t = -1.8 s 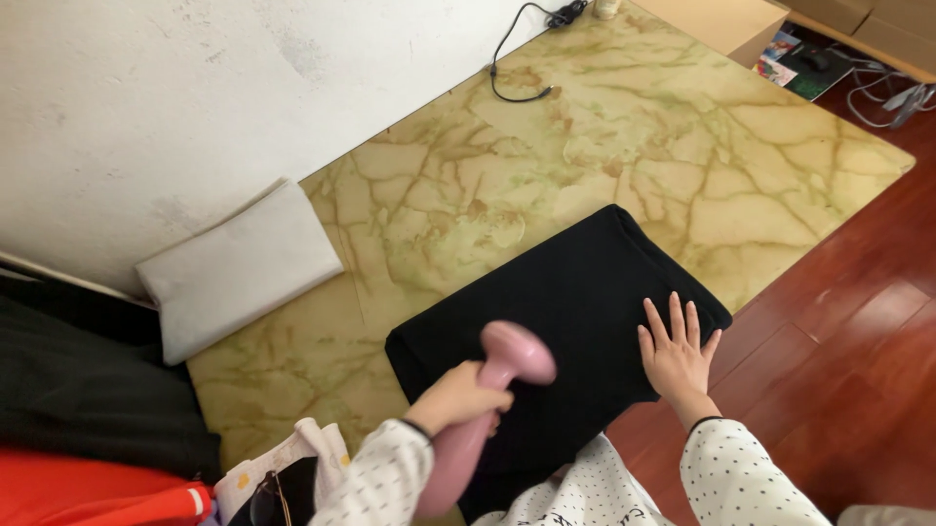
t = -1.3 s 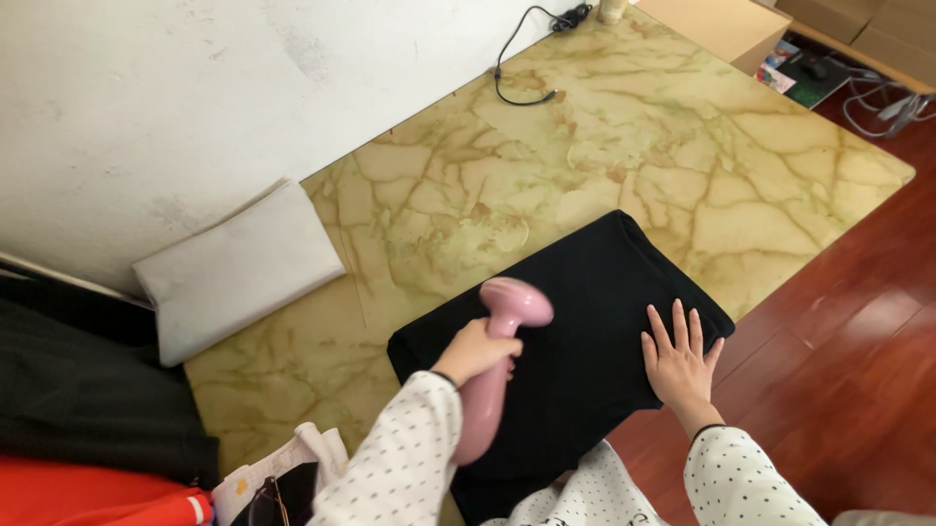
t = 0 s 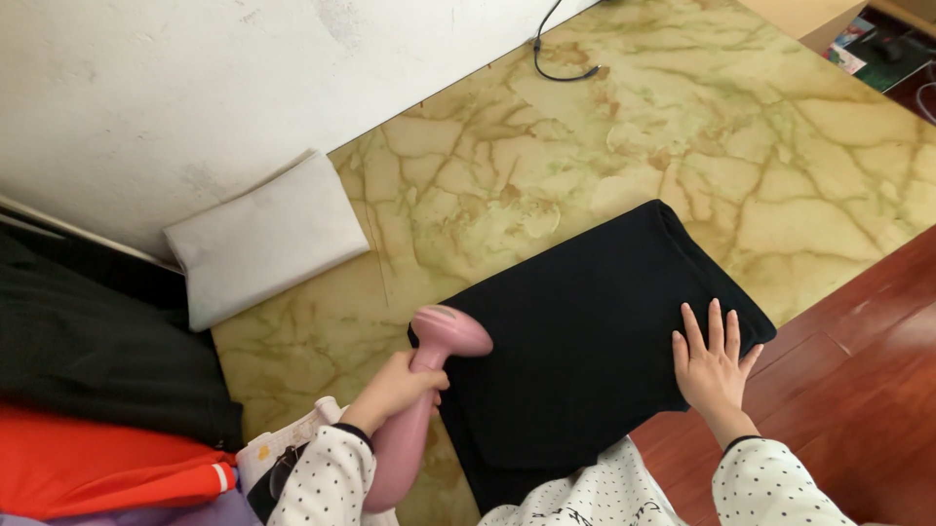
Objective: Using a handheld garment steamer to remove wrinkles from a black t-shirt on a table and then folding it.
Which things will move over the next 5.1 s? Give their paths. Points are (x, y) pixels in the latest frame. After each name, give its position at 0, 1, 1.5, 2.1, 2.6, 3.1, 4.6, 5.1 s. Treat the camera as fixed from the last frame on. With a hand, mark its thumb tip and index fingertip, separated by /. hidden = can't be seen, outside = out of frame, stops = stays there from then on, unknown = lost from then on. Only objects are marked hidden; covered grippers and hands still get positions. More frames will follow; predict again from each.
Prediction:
pink handheld garment steamer: (417, 397) (428, 389) (404, 441) (409, 440) (433, 402) (392, 480) (474, 467) (523, 432)
left hand: (449, 385)/(440, 372) (458, 370)/(446, 361) (430, 433)/(429, 427) (434, 434)/(433, 429) (460, 382)/(454, 379) (417, 481)/(416, 475) (493, 487)/(493, 467) (556, 450)/(540, 429)

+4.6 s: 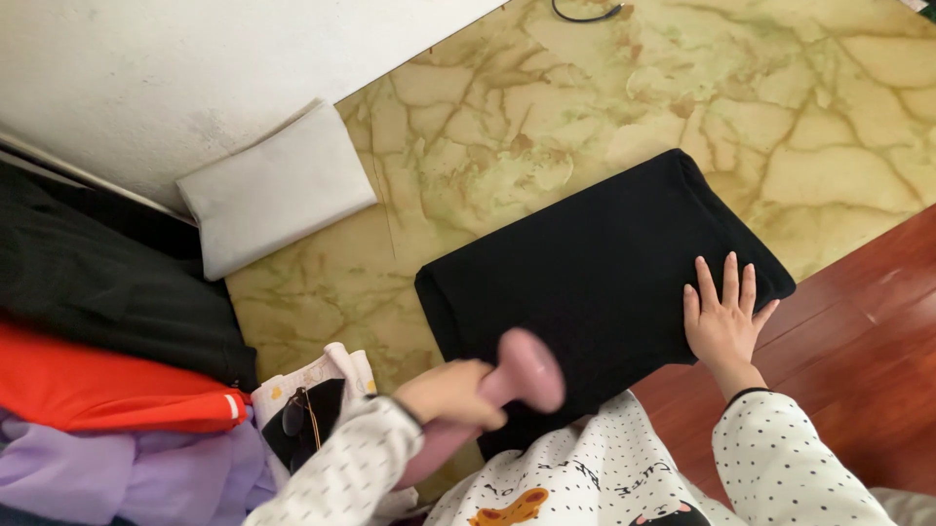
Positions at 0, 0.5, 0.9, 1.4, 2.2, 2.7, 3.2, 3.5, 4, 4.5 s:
pink handheld garment steamer: (475, 406) (523, 372) (649, 270) (539, 327) (504, 387) (700, 361) (757, 280) (715, 248) (709, 223) (702, 208)
left hand: (493, 424)/(494, 408) (556, 388)/(542, 371) (679, 285)/(657, 275) (560, 335)/(558, 331) (535, 363)/(516, 364) (524, 432)/(474, 355) (510, 355)/(471, 319) (601, 259)/(580, 223) (601, 245)/(581, 212) (604, 243)/(582, 208)
right hand: (690, 286)/(699, 258) (684, 290)/(696, 261) (717, 268)/(712, 237) (721, 258)/(717, 229) (574, 436)/(548, 369) (691, 405)/(686, 333) (736, 308)/(743, 256) (695, 271)/(699, 221) (688, 240)/(688, 194) (680, 224)/(679, 183)

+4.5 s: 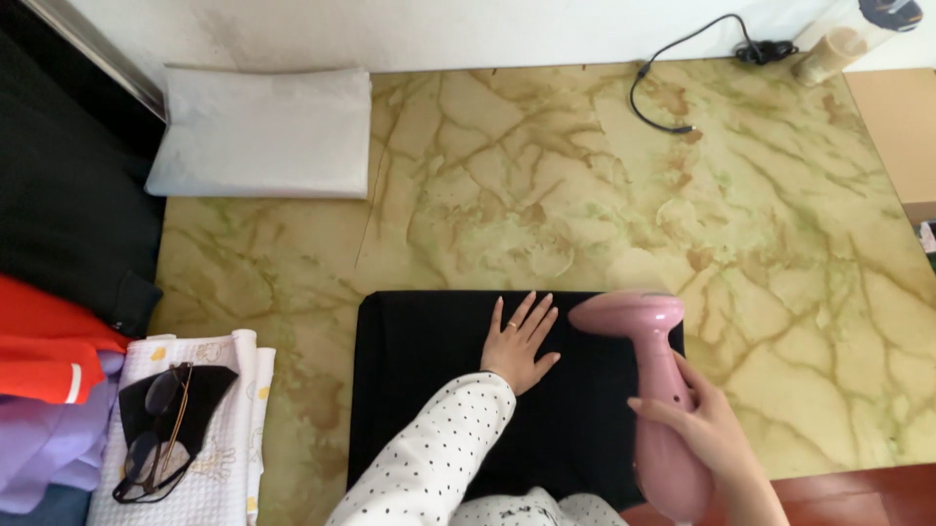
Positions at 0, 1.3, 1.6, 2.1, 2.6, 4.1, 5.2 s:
pink handheld garment steamer: (660, 394) (675, 358) (680, 416) (620, 388) (586, 368) (523, 378) (520, 395)
left hand: (558, 354)/(555, 308) (563, 362)/(553, 310) (559, 363)/(550, 309) (492, 339)/(490, 301) (492, 340)/(490, 300) (396, 337)/(385, 301) (404, 334)/(399, 306)
right hand: (631, 402)/(652, 351) (642, 358)/(685, 312) (652, 447)/(679, 384) (590, 398)/(609, 334) (558, 382)/(575, 316) (510, 414)/(493, 336) (513, 438)/(484, 355)

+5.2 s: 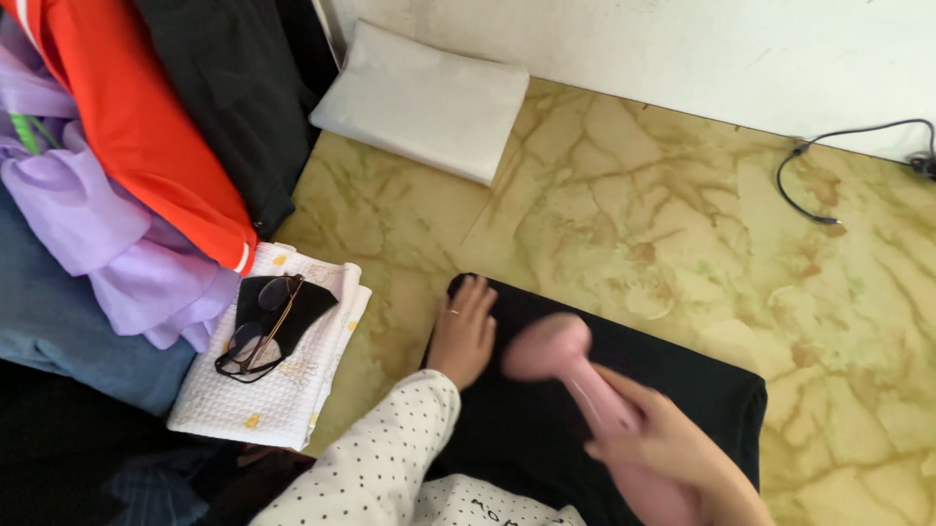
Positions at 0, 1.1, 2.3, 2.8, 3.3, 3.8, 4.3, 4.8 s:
pink handheld garment steamer: (607, 413) (772, 502) outside outside outside outside outside outside
left hand: (491, 318)/(494, 291) (554, 362)/(563, 325) (641, 524)/(652, 444) outside/(657, 452) outside/(656, 450) outside/(658, 451) (597, 471)/(603, 408) (582, 473)/(594, 418)
right hand: (591, 451)/(578, 364) (742, 497)/(767, 463) outside outside outside outside outside/(749, 524) outside/(690, 489)

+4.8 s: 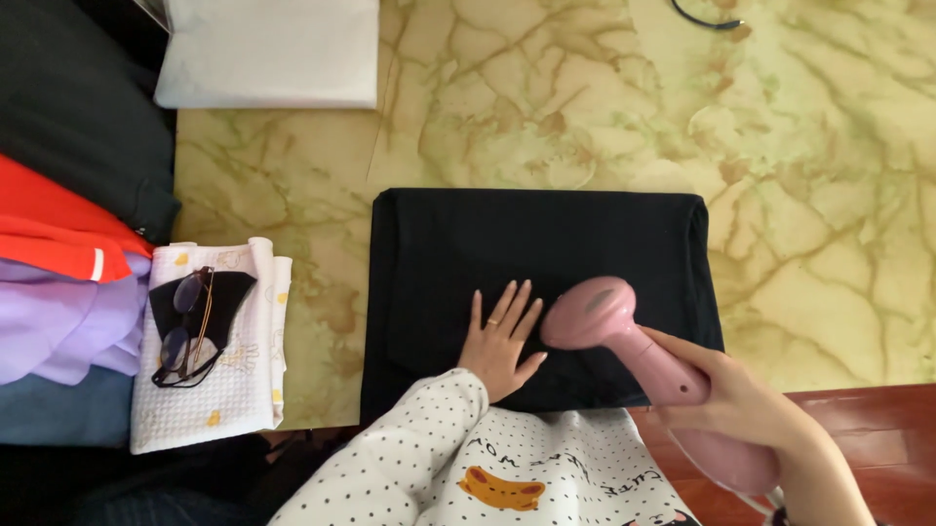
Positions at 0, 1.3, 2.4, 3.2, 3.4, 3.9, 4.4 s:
pink handheld garment steamer: (664, 378) (648, 394) (603, 393) (661, 408) (695, 420) (715, 408) (711, 391)
left hand: (545, 354)/(541, 301) (504, 337)/(491, 292) (443, 325)/(437, 290) (549, 320)/(563, 279) (572, 330)/(580, 292) (576, 340)/(582, 292) (575, 340)/(584, 291)
right hand: (670, 414)/(635, 330) (663, 431)/(610, 347) (619, 439)/(559, 360) (642, 453)/(639, 358) (678, 461)/(681, 372) (692, 443)/(701, 365) (681, 409)/(712, 338)

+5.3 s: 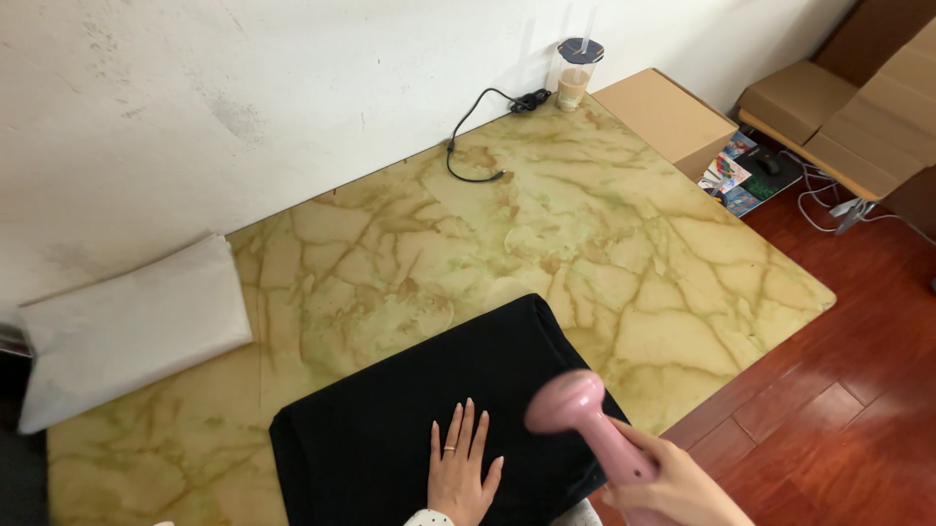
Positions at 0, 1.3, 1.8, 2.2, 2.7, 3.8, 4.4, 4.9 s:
pink handheld garment steamer: (614, 453) (612, 466) (659, 518) (657, 522) (611, 488) (618, 492) (656, 525) outside
left hand: (504, 459)/(486, 413) (523, 471)/(499, 413) (549, 492)/(511, 414) (554, 517)/(510, 415) (527, 520)/(493, 419) stops
right hand: (610, 497)/(589, 417) (596, 502)/(587, 418) outside/(628, 471) outside/(623, 471) outside/(580, 441) outside/(579, 447) outside/(614, 479) outside/(650, 492)

